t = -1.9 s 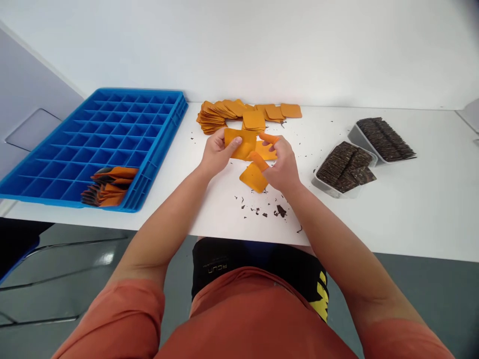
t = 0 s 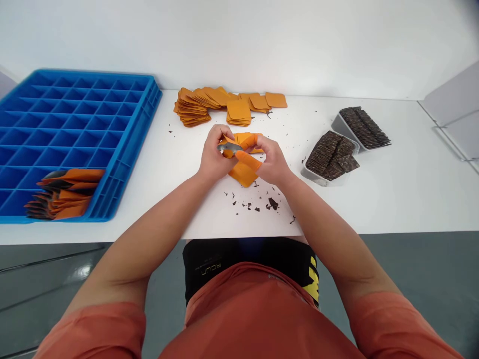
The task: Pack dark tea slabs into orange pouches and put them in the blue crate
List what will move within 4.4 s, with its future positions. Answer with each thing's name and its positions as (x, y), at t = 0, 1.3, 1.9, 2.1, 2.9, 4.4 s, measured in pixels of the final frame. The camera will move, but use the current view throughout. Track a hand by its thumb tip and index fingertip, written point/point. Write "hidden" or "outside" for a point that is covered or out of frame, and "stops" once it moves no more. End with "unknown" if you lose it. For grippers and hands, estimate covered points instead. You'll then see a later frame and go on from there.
orange pouch: (237, 150) (238, 152) (242, 156) (241, 155) (223, 139) (236, 152)
dark tea slab: (347, 163) (347, 163) (375, 140) (390, 128) (239, 141) (239, 142)
left hand: (248, 150)/(231, 142) (251, 159)/(242, 145) (247, 160)/(242, 151) (249, 160)/(243, 150) (248, 143)/(222, 126) (257, 156)/(238, 130)
right hand: (232, 156)/(242, 154) (339, 150)/(348, 134) unknown

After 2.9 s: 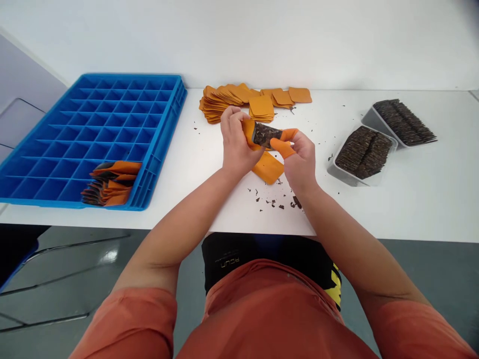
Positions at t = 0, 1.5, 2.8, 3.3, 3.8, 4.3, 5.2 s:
orange pouch: (251, 133) (262, 148) (112, 178) (125, 181) (114, 183) hidden hidden
left hand: (275, 137)/(249, 120) (282, 151)/(265, 124) (114, 171)/(109, 173) (143, 193)/(134, 187) (102, 193)/(126, 189) unknown
right hand: (270, 140)/(273, 144) (272, 149)/(271, 150) (252, 169)/(249, 160) (246, 177)/(244, 169) (247, 175)/(242, 166) (248, 173)/(244, 165) (248, 170)/(243, 156)

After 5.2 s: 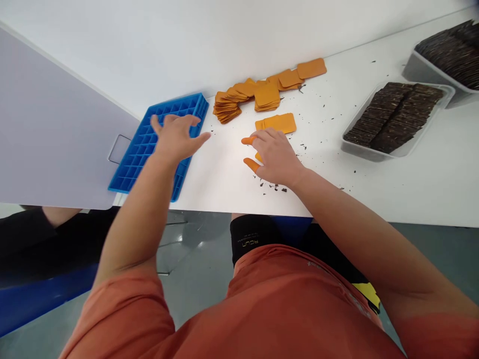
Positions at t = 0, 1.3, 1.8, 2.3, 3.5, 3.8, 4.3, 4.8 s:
orange pouch: (284, 123) (284, 123) (266, 115) (258, 108) (261, 120) (261, 129) stops
left hand: (210, 132)/(201, 123) (285, 120)/(276, 114) (280, 123)/(267, 106) (268, 123)/(249, 92) (269, 121)/(269, 108) (276, 143)/(272, 108) (277, 135)/(256, 122) (287, 144)/(270, 121)
right hand: (249, 158)/(244, 146) (256, 136)/(260, 115) (252, 130)/(264, 103) (273, 114)/(277, 106) (262, 108)/(272, 112) (257, 119)/(286, 126) (258, 130)/(265, 132) (247, 133)/(279, 134)

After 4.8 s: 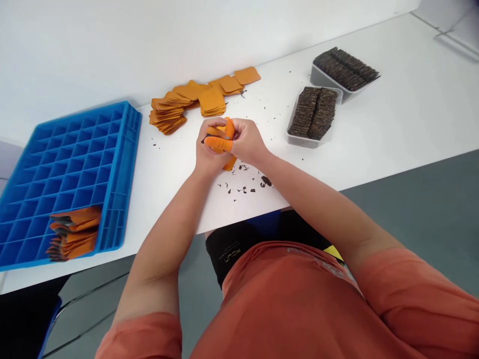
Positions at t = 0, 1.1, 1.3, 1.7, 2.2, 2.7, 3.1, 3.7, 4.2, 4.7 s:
orange pouch: (219, 136) (232, 140) (229, 139) (227, 141) (217, 137) stops
left hand: (245, 148)/(222, 129) (248, 147)/(236, 132) (242, 146)/(229, 136) (244, 148)/(225, 134) (234, 142)/(218, 134) (235, 139)/(214, 128) (232, 140)/(216, 131) (231, 142)/(219, 134) stops

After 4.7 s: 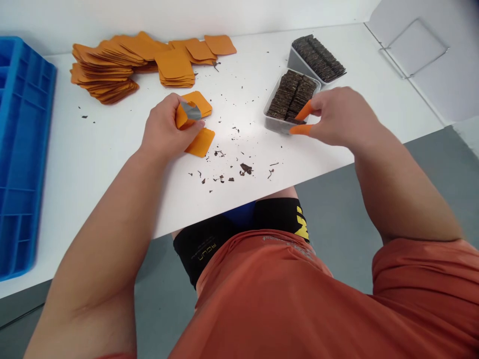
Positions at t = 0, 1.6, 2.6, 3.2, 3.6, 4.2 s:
orange pouch: (187, 114) (175, 119) (173, 123) (179, 132) (185, 128) (180, 126)
dark tea slab: (299, 121) (178, 121) (174, 121) (176, 129) hidden hidden
left hand: (198, 127)/(186, 116) (182, 125)/(159, 106) (187, 126)/(161, 113) (196, 126)/(163, 112) (189, 126)/(177, 121) (183, 127)/(179, 126)
right hand: (288, 134)/(299, 126) (178, 112)/(186, 117) (175, 140)/(177, 133) (176, 136)/(182, 129) (204, 122)/(194, 122) (200, 128)/(190, 122)

